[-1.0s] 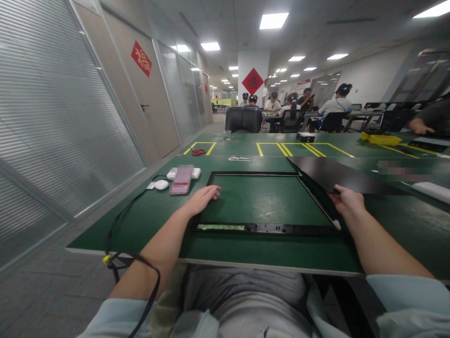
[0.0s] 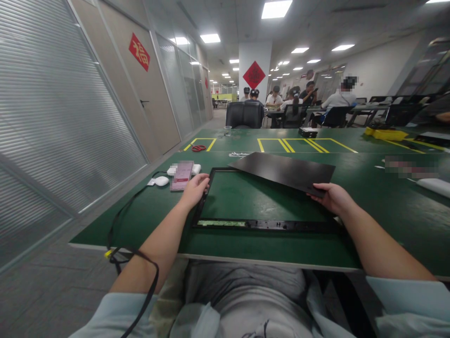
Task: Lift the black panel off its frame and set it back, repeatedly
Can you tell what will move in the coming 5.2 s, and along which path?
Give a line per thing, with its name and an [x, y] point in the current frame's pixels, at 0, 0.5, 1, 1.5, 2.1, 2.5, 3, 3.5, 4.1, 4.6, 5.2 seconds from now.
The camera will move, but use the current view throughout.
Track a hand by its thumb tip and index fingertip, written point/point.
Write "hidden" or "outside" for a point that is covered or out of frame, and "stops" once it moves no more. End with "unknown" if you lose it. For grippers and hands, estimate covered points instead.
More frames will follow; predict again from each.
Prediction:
black flat panel: [288, 172] [289, 171] [278, 169] [262, 174] [250, 177] [253, 180] [255, 182] [256, 181] [257, 184] stops
left hand: [210, 179]/[210, 178] [210, 181]/[208, 178] [198, 170]/[199, 172] [198, 176]/[201, 170] [195, 176]/[198, 167] [199, 179]/[199, 172] [204, 183]/[201, 174] [206, 184]/[202, 175] [207, 185]/[202, 176] [207, 186]/[202, 177] [211, 188]/[206, 180]
right hand: [312, 187]/[311, 182] [313, 183]/[316, 178] [325, 180]/[330, 172] [320, 185]/[317, 178] [315, 186]/[311, 181] [318, 187]/[316, 182] [318, 188]/[320, 181] [321, 188]/[323, 180] stops

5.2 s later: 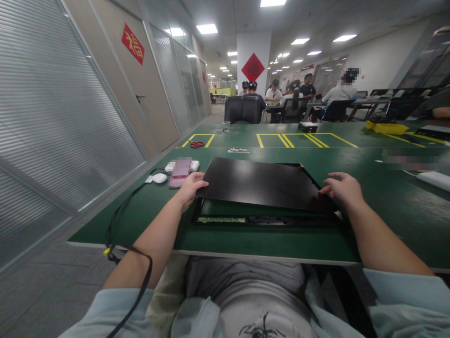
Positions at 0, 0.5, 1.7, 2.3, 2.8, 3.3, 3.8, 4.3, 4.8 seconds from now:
right hand: [323, 184]/[326, 176] [325, 185]/[323, 178] [318, 188]/[314, 188] [318, 193]/[311, 187] [317, 193]/[311, 187] [317, 194]/[310, 187] [314, 191]/[311, 186] stops

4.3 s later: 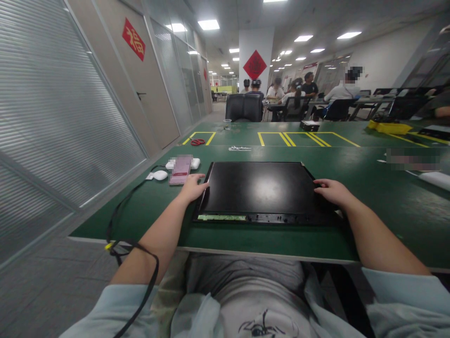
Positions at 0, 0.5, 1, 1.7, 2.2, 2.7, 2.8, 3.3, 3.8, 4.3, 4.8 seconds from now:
left hand: [207, 184]/[205, 177] [206, 183]/[205, 180] [205, 183]/[205, 180] [205, 183]/[206, 181] [205, 183]/[206, 182] [206, 181]/[206, 181] [206, 181]/[206, 181] [204, 184]/[206, 181] [204, 180]/[209, 176] [207, 176]/[205, 171] [209, 172]/[201, 166]

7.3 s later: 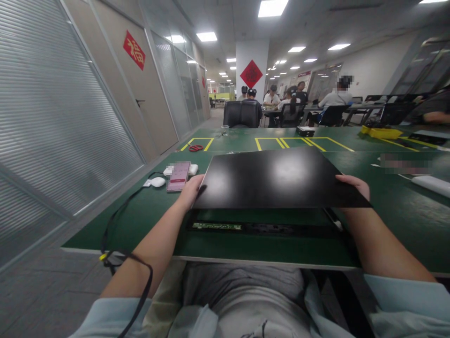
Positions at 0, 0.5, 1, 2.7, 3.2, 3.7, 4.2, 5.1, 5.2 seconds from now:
black flat panel: [274, 179] [319, 163] [353, 172] hidden [317, 168] [295, 173] [274, 178] [264, 184] [264, 183]
left hand: [206, 176]/[206, 175] [208, 194]/[211, 183] [210, 198]/[214, 186] [215, 196]/[216, 190] [214, 195]/[215, 186] [213, 189]/[210, 178] [208, 181]/[206, 175] [213, 188]/[211, 189] [213, 187]/[210, 186]

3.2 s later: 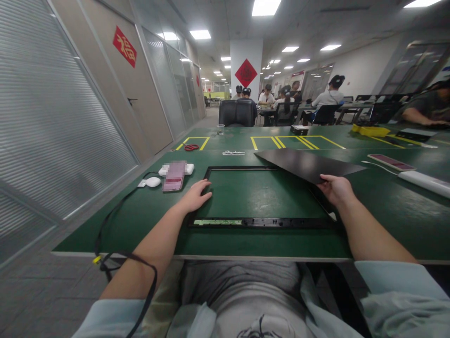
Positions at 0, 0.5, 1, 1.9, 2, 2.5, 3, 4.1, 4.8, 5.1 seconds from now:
black flat panel: [311, 165] [290, 171] [270, 176] [260, 182] [260, 181] [246, 178] [248, 184] [254, 189] stops
left hand: [211, 194]/[212, 185] [209, 188]/[207, 177] [205, 180]/[202, 174] [210, 188]/[208, 188] [210, 187]/[207, 185] [191, 177]/[192, 171] [195, 180]/[194, 180] [205, 186]/[207, 183] [207, 189]/[206, 189] [208, 189]/[205, 191]

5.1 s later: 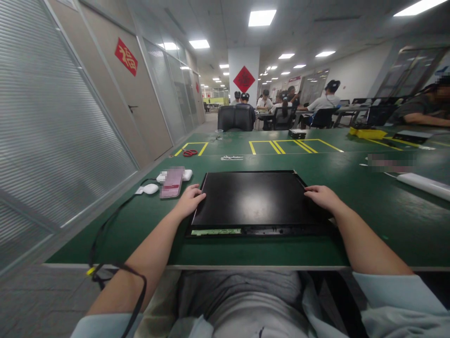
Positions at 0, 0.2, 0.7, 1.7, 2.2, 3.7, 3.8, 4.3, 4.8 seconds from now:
left hand: [206, 195]/[203, 197] [206, 196]/[204, 197] [203, 194]/[201, 195] [198, 191]/[193, 186] [202, 197]/[199, 191] [219, 228]/[231, 212] [219, 228]/[233, 212] [220, 229]/[231, 219] [220, 228]/[229, 221]

